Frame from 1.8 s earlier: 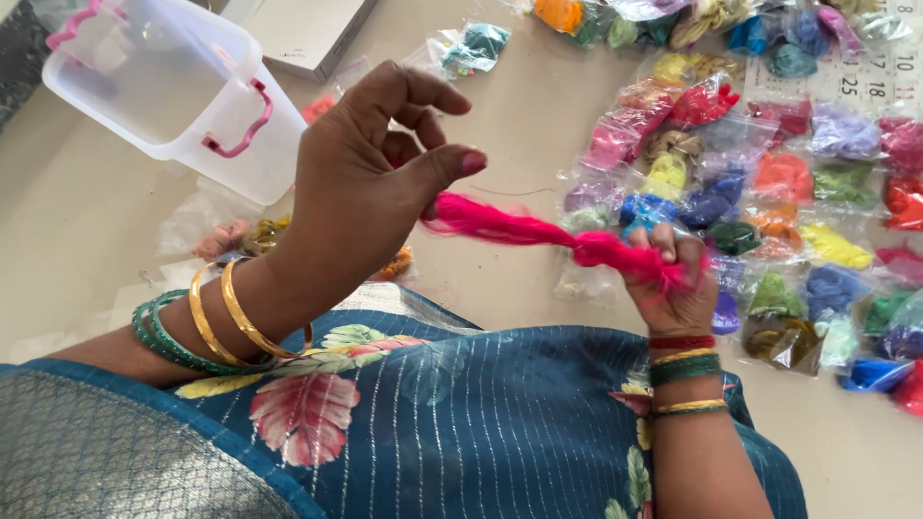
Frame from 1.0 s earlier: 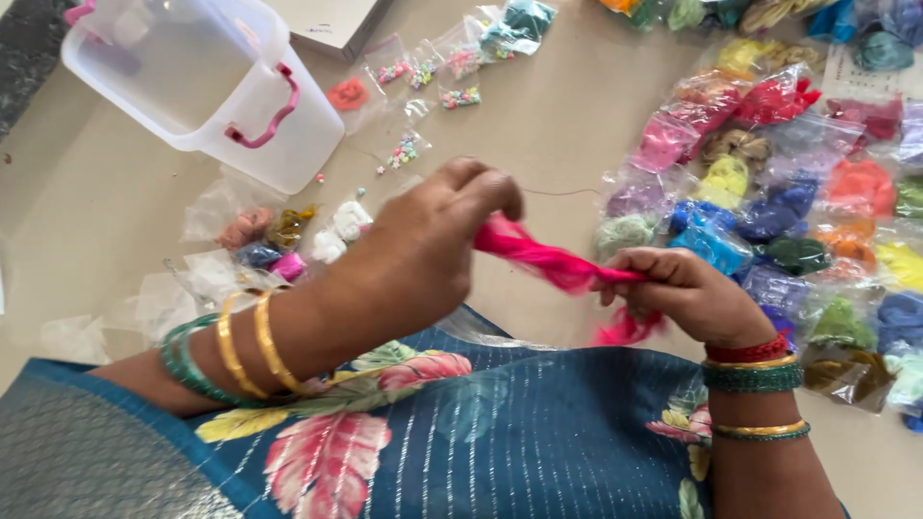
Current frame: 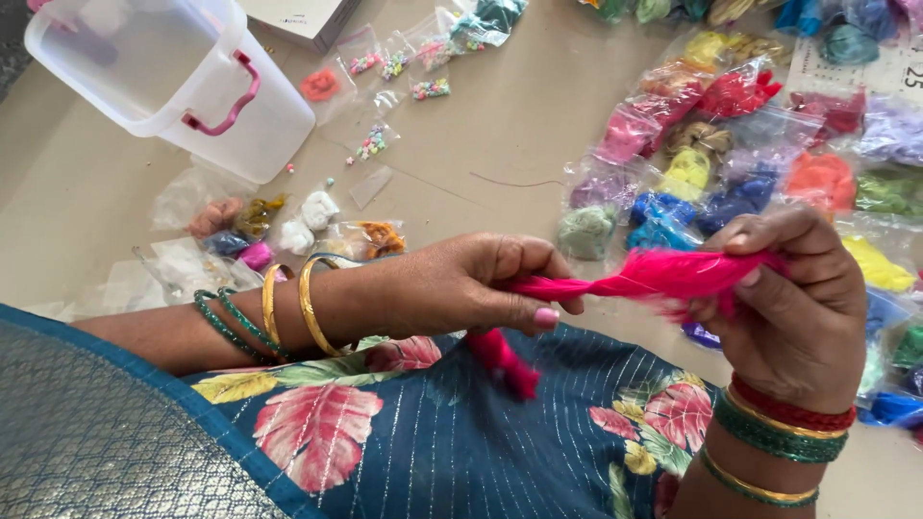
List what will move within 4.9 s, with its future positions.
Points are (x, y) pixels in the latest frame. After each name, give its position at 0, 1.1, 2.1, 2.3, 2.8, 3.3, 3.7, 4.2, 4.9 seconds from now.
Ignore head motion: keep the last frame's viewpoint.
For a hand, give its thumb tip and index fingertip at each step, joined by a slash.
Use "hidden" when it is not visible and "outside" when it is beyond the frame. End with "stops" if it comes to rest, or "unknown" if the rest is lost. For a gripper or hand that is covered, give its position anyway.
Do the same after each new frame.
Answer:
bright pink thread bundle: (591, 285) (563, 267) (552, 267) (548, 262) (533, 288) (573, 261) (562, 264) (554, 249) (551, 286)
left hand: (553, 329)/(581, 311) (563, 280)/(578, 274) (556, 285)/(552, 275) (544, 273)/(540, 259) (538, 271)/(538, 265) (528, 277)/(523, 263) (531, 298)/(523, 282) (504, 233)/(498, 231) (552, 294)/(547, 270)
right hand: (747, 268)/(748, 248) (630, 265)/(638, 233) (574, 275)/(584, 268) (582, 268)/(588, 262) (574, 274)/(553, 239) (665, 269)/(649, 240) (671, 259)/(677, 239) (672, 252)/(677, 232) (583, 256)/(595, 230)

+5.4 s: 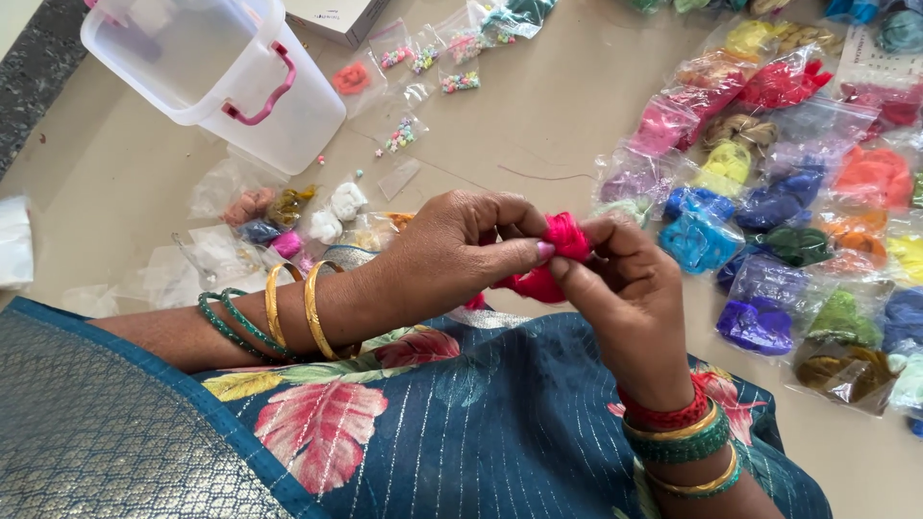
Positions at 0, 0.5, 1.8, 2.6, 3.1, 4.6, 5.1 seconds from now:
bright pink thread bundle: (548, 267) (548, 262) (554, 189) (525, 231) (520, 277) (560, 302) (586, 270)
left hand: (541, 250)/(547, 245) (515, 221)/(529, 210) (529, 211)/(505, 149) (514, 265)/(503, 258) (506, 278)/(499, 272) (543, 338)/(565, 299) (545, 283)/(557, 298)
right hand: (566, 259)/(570, 240) (594, 238)/(594, 214) (627, 238)/(606, 168) (623, 227)/(628, 208) (546, 284)/(550, 271) (631, 298)/(638, 298) (680, 268)/(685, 268)

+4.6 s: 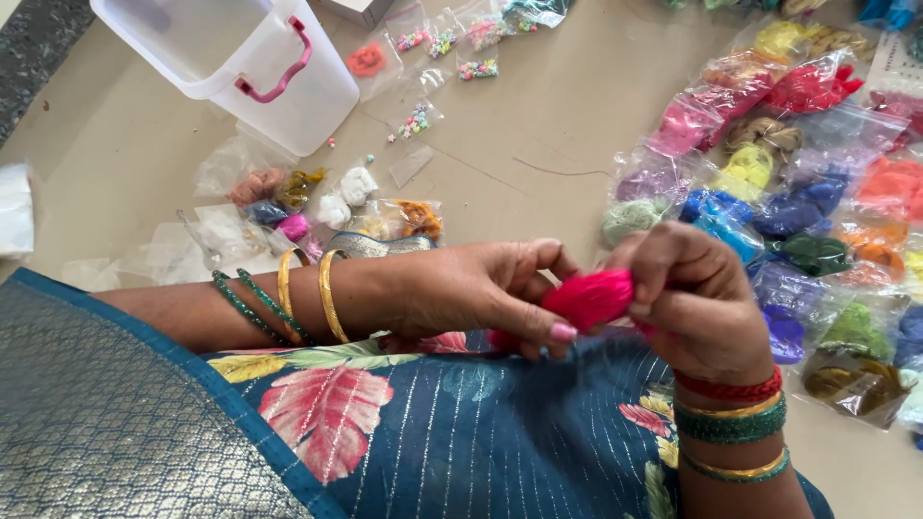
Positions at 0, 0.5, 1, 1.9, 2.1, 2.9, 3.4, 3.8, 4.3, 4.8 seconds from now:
bright pink thread bundle: (580, 301) (609, 269) (580, 299) (550, 273) (547, 275) (537, 300) (537, 293) (543, 293) (546, 312) (545, 280)
left hand: (562, 338)/(583, 298) (567, 281)/(578, 296) (566, 305)/(585, 304) (558, 289)/(566, 272) (558, 290)/(561, 275) (559, 289)/(561, 277) (559, 282)/(566, 266) (560, 292)/(560, 278) (565, 308)/(561, 296) (557, 276)/(568, 265)
right hand: (654, 300)/(662, 300) (706, 271)/(712, 272) (563, 290)/(538, 259) (589, 271)/(588, 258) (583, 273)/(582, 259) (652, 229)/(657, 231) (607, 261)/(592, 248) (584, 271)/(583, 261) (689, 204)/(687, 203) (607, 254)/(585, 234)

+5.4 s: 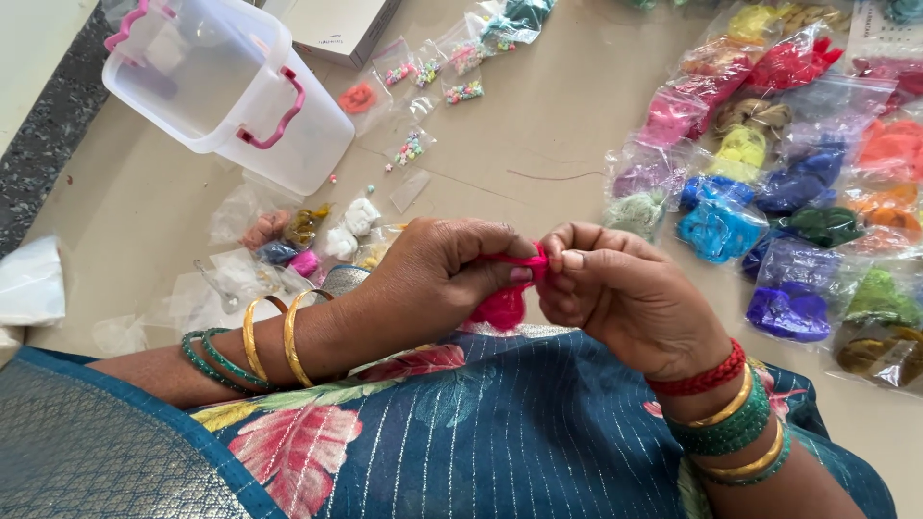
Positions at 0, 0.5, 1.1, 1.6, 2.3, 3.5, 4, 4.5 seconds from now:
bright pink thread bundle: (513, 288) (510, 301) (500, 290) (502, 303) (506, 268) (533, 273) (551, 279) (533, 271)
left hand: (520, 274)/(532, 259) (494, 307)/(517, 291) (486, 289)/(512, 275) (474, 310)/(501, 290) (482, 275)/(496, 258) (512, 277)/(528, 277) (528, 289)/(538, 300) (521, 278)/(540, 278)
right hand: (571, 251)/(559, 254) (556, 318)/(581, 322) (584, 296)/(574, 295) (549, 314)/(535, 323) (560, 293)/(556, 187) (561, 288)/(540, 244) (582, 264)/(575, 223) (551, 293)/(552, 280)

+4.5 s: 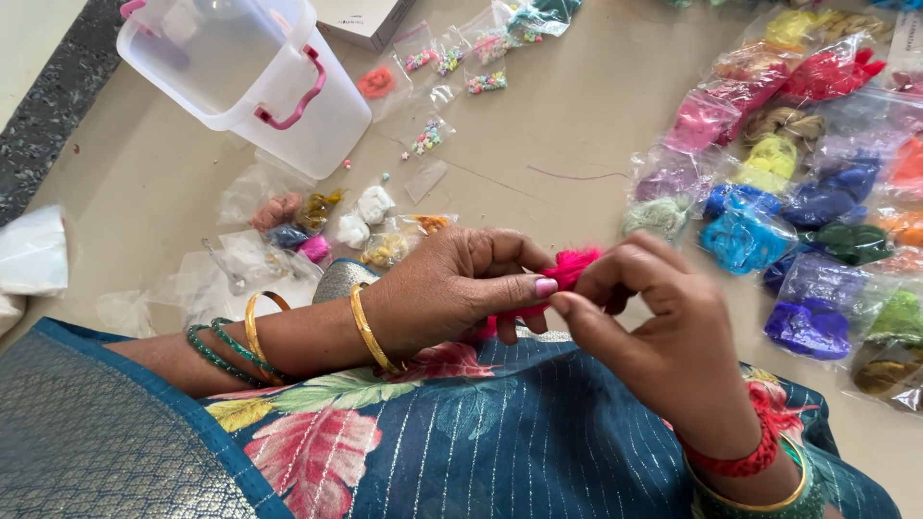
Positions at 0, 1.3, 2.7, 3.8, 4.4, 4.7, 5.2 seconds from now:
bright pink thread bundle: (555, 277) (576, 262) (548, 276) (552, 283) (534, 283) (542, 277) (529, 280)
left hand: (543, 284)/(561, 284) (504, 326)/(517, 291) (545, 277)/(559, 296) (548, 288)/(551, 268) (532, 256)/(541, 237) (538, 286)/(543, 270) (527, 283)/(531, 272)
right hand: (572, 300)/(575, 288) (652, 244)/(660, 189) (576, 290)/(577, 269) (579, 290)/(583, 269) (577, 290)/(578, 270) (588, 292)/(587, 275) (563, 281)/(557, 257)

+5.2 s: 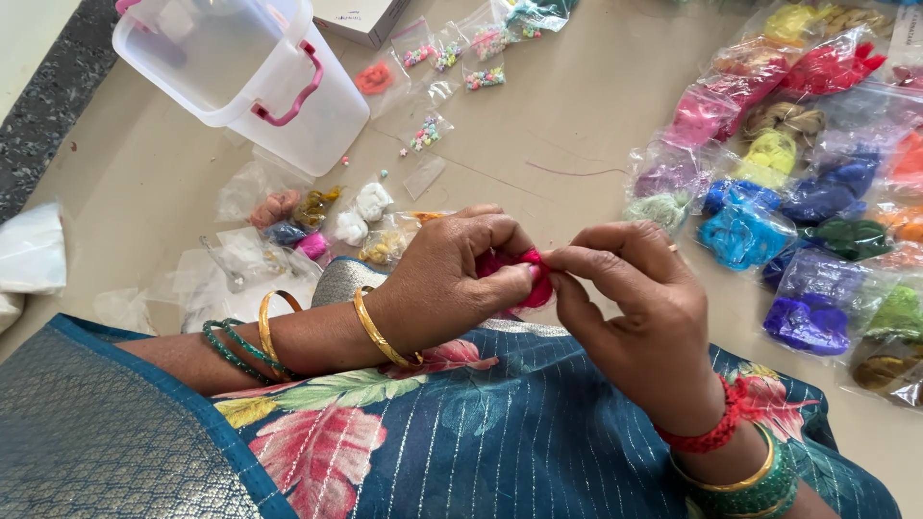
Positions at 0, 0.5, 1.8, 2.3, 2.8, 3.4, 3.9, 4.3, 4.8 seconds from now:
bright pink thread bundle: (526, 274) (522, 272) (523, 255) (519, 269) (515, 265) (517, 262) (508, 262) (541, 257) (527, 270)
left hand: (525, 277)/(529, 267) (510, 262)/(514, 251) (508, 239)/(509, 236) (515, 254)/(522, 253) (510, 246)/(512, 239) (507, 238)/(511, 240) (508, 243)/(511, 243) (511, 274)/(491, 199) (517, 288)/(518, 209)
right hand: (561, 274)/(555, 251) (568, 269)/(572, 260) (590, 252)/(586, 239) (583, 260)/(575, 246) (563, 259)/(559, 251) (611, 234)/(597, 234) (597, 251)/(600, 175) (681, 227)/(650, 212) (562, 285)/(543, 238)

